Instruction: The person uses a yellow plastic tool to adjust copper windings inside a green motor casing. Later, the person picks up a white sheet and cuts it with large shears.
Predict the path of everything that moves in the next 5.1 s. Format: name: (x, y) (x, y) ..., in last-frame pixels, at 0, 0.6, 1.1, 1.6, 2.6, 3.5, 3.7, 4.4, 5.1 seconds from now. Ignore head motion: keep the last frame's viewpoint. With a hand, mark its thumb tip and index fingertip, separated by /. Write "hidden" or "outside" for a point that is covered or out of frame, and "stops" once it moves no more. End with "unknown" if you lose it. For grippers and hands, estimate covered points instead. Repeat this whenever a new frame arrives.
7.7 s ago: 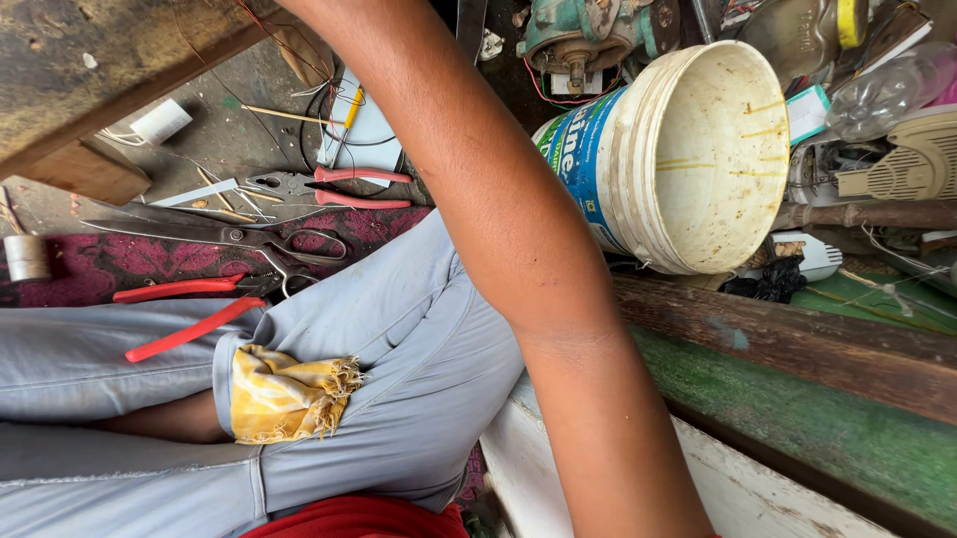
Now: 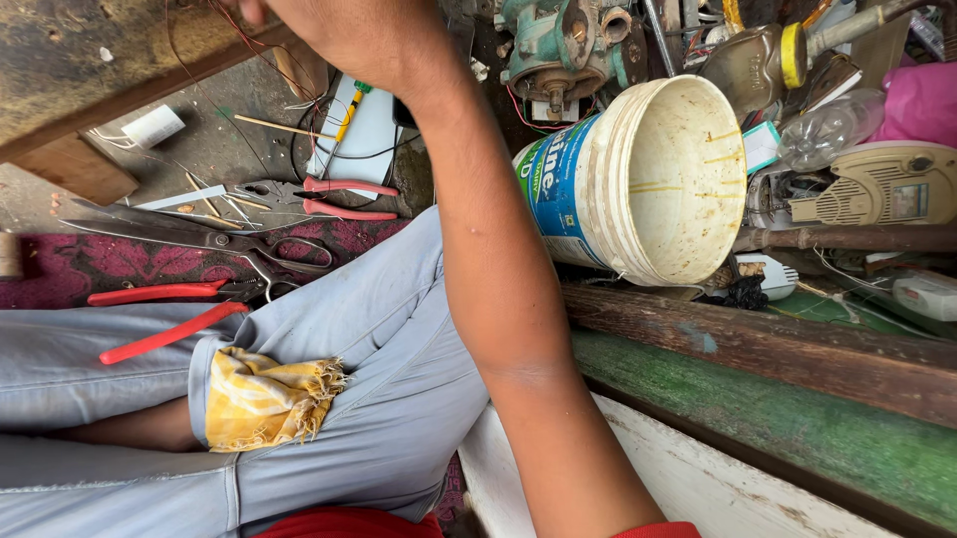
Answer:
thin yellow plastic tool: hidden hidden outside outside outside (284, 25) outside (346, 18) outside

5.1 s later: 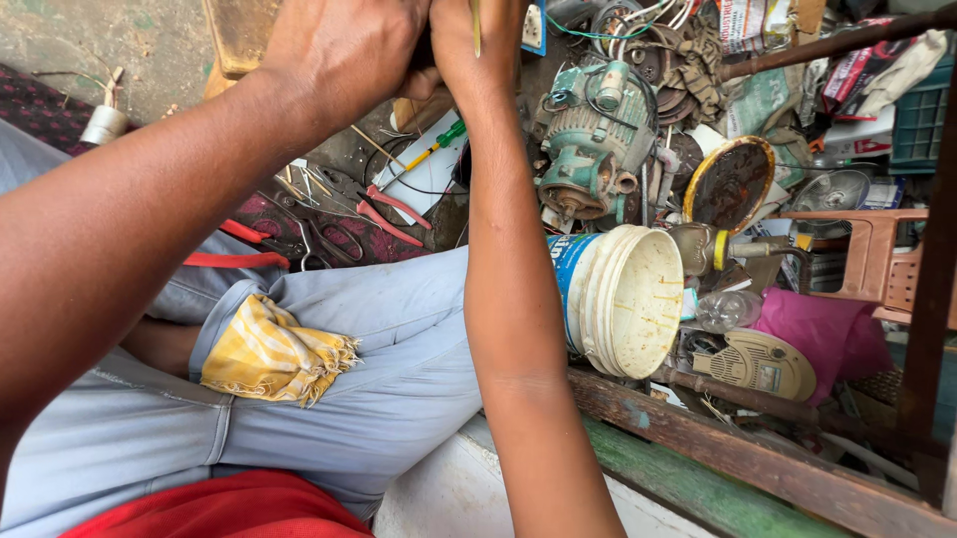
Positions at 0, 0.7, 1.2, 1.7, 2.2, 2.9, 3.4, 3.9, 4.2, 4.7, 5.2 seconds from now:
thin yellow plastic tool: (476, 24) (468, 68) (482, 93) (506, 77) (495, 77) (501, 77) (493, 72) (497, 55) (491, 81) (503, 59) (497, 44)
left hand: (435, 72)/(405, 15) (417, 74)/(403, 31) (416, 84)/(400, 32) (411, 87)/(411, 26) (414, 72)/(408, 34) (423, 77)/(407, 42) (420, 67)/(396, 47) (415, 82)/(392, 33) (415, 86)/(396, 32) (409, 81)/(393, 37) (413, 77)/(400, 28)
right hand: outside (450, 1)/outside (459, 32)/outside (463, 23)/outside (452, 26)/(450, 11) (448, 14)/outside (451, 7)/outside outside (442, 15)/outside (446, 11)/outside outside

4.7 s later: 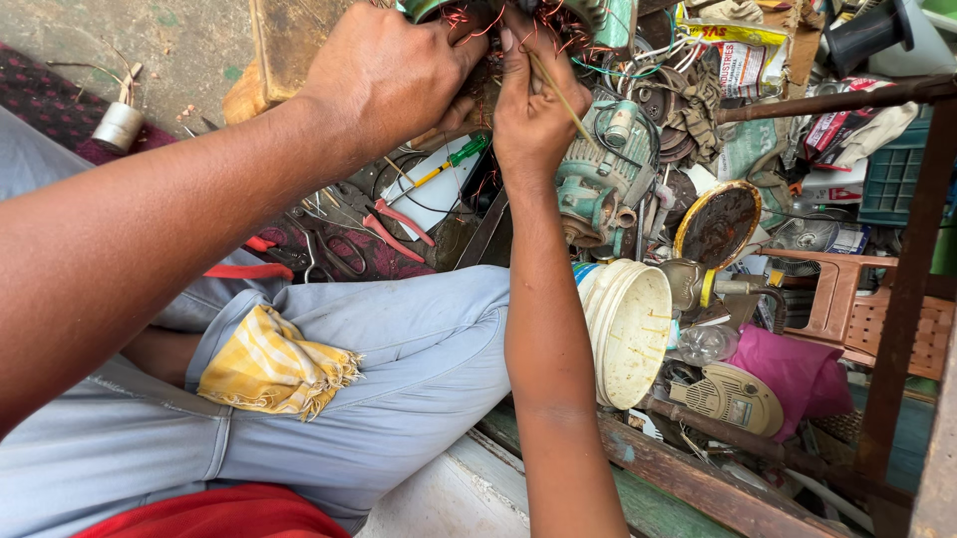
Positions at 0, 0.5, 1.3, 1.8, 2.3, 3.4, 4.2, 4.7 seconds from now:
thin yellow plastic tool: (558, 93) (550, 75) (506, 105) (524, 106) (522, 72) (525, 118) (543, 102) (554, 60)
left hand: (460, 98)/(452, 52) (464, 95)/(460, 45) (455, 96)/(450, 55) (461, 99)/(461, 44) (451, 80)/(453, 40) (454, 72)/(473, 25) (449, 66)/(473, 5) (457, 71)/(470, 38)
right hand: (510, 36)/(511, 9) (509, 21)/(511, 7) (506, 38)/(499, 12) (496, 36)/(504, 9) (512, 15)/(507, 29) (503, 67)/(502, 52) (509, 41)/(512, 19) (509, 19)/(508, 12)

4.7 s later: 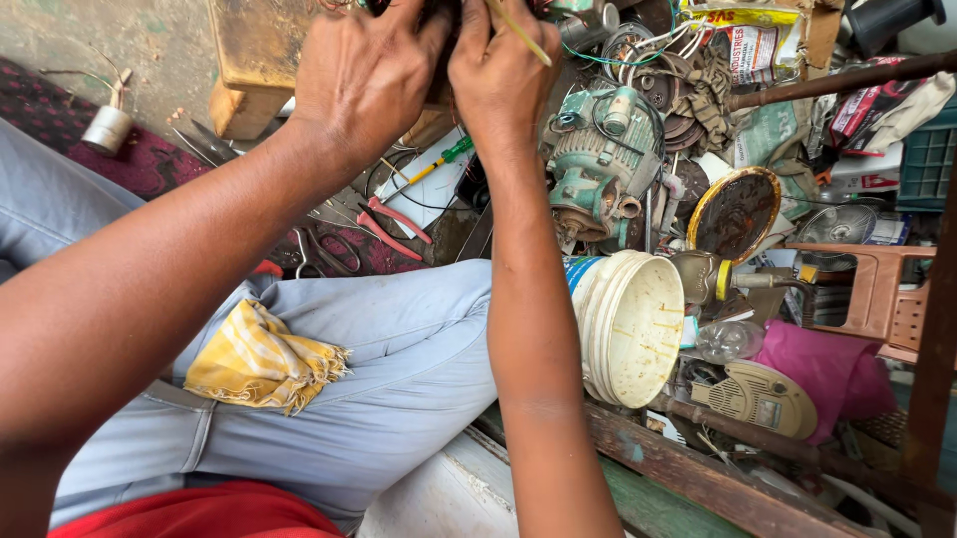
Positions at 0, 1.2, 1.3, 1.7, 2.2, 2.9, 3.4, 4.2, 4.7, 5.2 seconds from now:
thin yellow plastic tool: (522, 33) (472, 81) (454, 90) (453, 82) (505, 88) (468, 109) (514, 85) (508, 100) (476, 101) (479, 80)
left hand: (423, 49)/(433, 15) (424, 59)/(415, 43) (424, 60)/(414, 41) (417, 68)/(412, 51) (421, 63)/(422, 43) (430, 71)/(420, 51) (434, 64)/(422, 49) (420, 56)/(412, 43) unknown
right hand: outside (462, 13)/outside (457, 14)/(459, 11) (464, 12)/(471, 12) (480, 34)/(484, 8) (470, 30)/(467, 6) (480, 24)/outside (477, 17)/(458, 12) (469, 28)/(469, 24) (462, 9)/(465, 10)

